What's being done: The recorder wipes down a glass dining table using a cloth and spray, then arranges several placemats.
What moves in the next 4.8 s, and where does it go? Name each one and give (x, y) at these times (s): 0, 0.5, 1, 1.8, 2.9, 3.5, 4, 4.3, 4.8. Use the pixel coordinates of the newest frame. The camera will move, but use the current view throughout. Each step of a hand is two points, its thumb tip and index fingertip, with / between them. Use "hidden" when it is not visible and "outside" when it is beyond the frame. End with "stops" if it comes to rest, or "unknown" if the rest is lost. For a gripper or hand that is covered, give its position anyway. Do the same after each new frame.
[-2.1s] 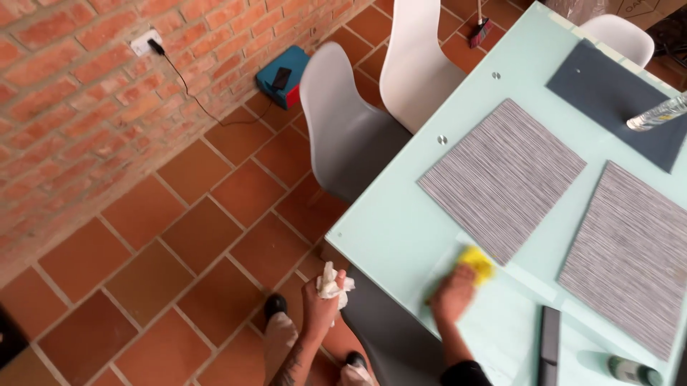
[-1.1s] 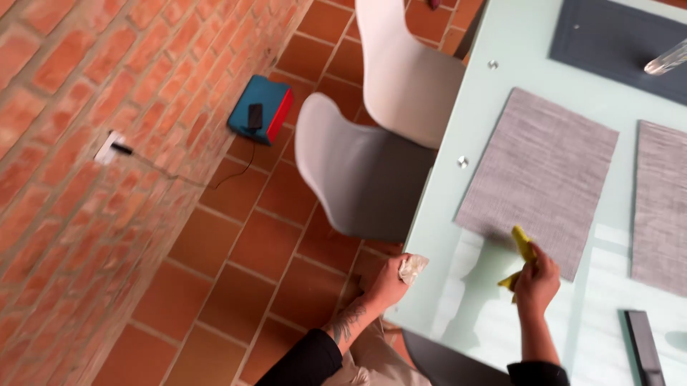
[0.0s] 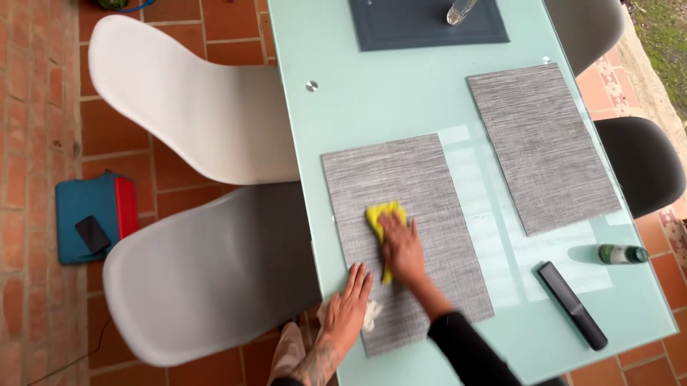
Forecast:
yellow cloth: (385, 222) (373, 236) (521, 300) (454, 128) (452, 326) (452, 326) (452, 326) (439, 302) (506, 335)
crumpled white tissue: (367, 314) (370, 306) (388, 278) (364, 243) (357, 245) stops
black remote control: (572, 306) (572, 306) (572, 306) (572, 306) (554, 290) (452, 168) (458, 176) stops
grey woven placemat: (407, 240) (407, 240) (407, 234) (389, 194) (381, 203) stops
grey woven placemat: (542, 146) (542, 146) (542, 146) (542, 146) (542, 146) (542, 146) (535, 129) (546, 142) (546, 142)
left hand: (355, 297)/(366, 273) (351, 294)/(368, 269) (367, 269)/(393, 242) (342, 239)/(374, 210) (344, 244)/(371, 216) stops
right hand: (387, 242)/(381, 218) (383, 262)/(376, 239) (507, 305)/(523, 291) (460, 142)/(460, 126) (547, 303)/(568, 284) (443, 181)/(458, 173) (506, 206)/(524, 190) (449, 307)/(451, 279) (483, 338)/(498, 321)

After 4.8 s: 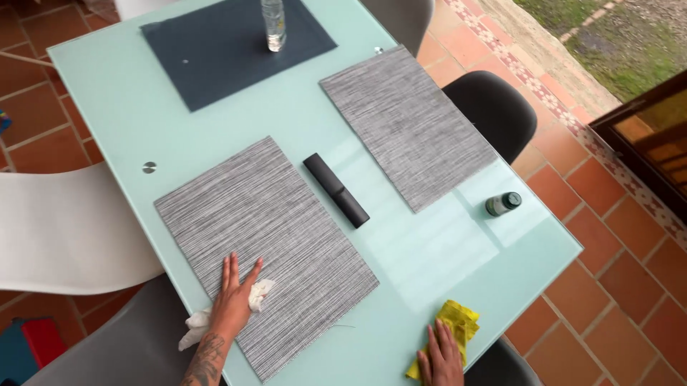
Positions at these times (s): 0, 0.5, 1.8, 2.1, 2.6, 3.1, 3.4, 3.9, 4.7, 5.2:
yellow cloth: (455, 325) (454, 208) (531, 287) (549, 225) (496, 199) (434, 324) (553, 209) (456, 204) (542, 249) (428, 193)
crumpled white tissue: (259, 294) (255, 296) (433, 235) (502, 198) (380, 149) (350, 174) (347, 175) (344, 178) (309, 322) (292, 316)
black remote control: (336, 190) (336, 190) (336, 190) (336, 190) (336, 190) (336, 190) (336, 190) (334, 180) (296, 302) (273, 301)
small green-capped bottle: (502, 204) (502, 204) (502, 204) (506, 192) (379, 142) (347, 142) stops
grey woven placemat: (408, 125) (408, 125) (408, 125) (408, 125) (408, 125) (408, 125) (408, 125) (408, 125) (408, 125) (387, 117)
left hand: (246, 299)/(261, 259) (246, 303)/(260, 260) (436, 240)/(434, 220) (514, 215)/(500, 177) (397, 155)/(386, 131) (361, 185)/(327, 156) (364, 192)/(324, 153) (360, 207)/(331, 161) (291, 329)/(300, 293) (272, 331)/(277, 294)
right hand: (423, 345)/(431, 320) (439, 234)/(444, 208) (517, 302)/(529, 277) (539, 241)/(548, 218) (507, 224)/(493, 199) (468, 343)/(451, 320) (544, 221)/(547, 198) (463, 224)/(450, 202) (536, 239)/(536, 215) (416, 192)/(403, 171)

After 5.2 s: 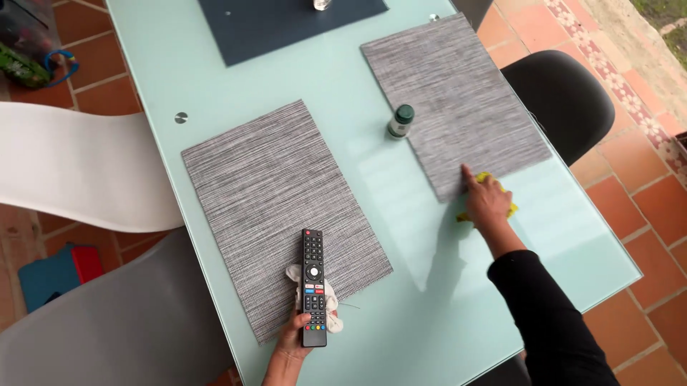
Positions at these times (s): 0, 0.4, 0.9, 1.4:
yellow cloth: (483, 193) (497, 235) (406, 149) (377, 165)
crumpled white tissue: (331, 305) (323, 308) (318, 304) (308, 320)
black remote control: (313, 287) (302, 292) (297, 288) (286, 306)
small green-capped bottle: (400, 121) (400, 121) (402, 123) (383, 135)
grey woven placemat: (455, 105) (468, 125) (464, 120) (464, 120)
left hand: (310, 318)/(316, 280) (302, 319)/(312, 282) (298, 316)/(313, 285) (288, 334)/(304, 304)
right hand: (473, 191)/(462, 166) (489, 198)/(481, 175) (383, 131)/(408, 121) (379, 169)/(378, 154)

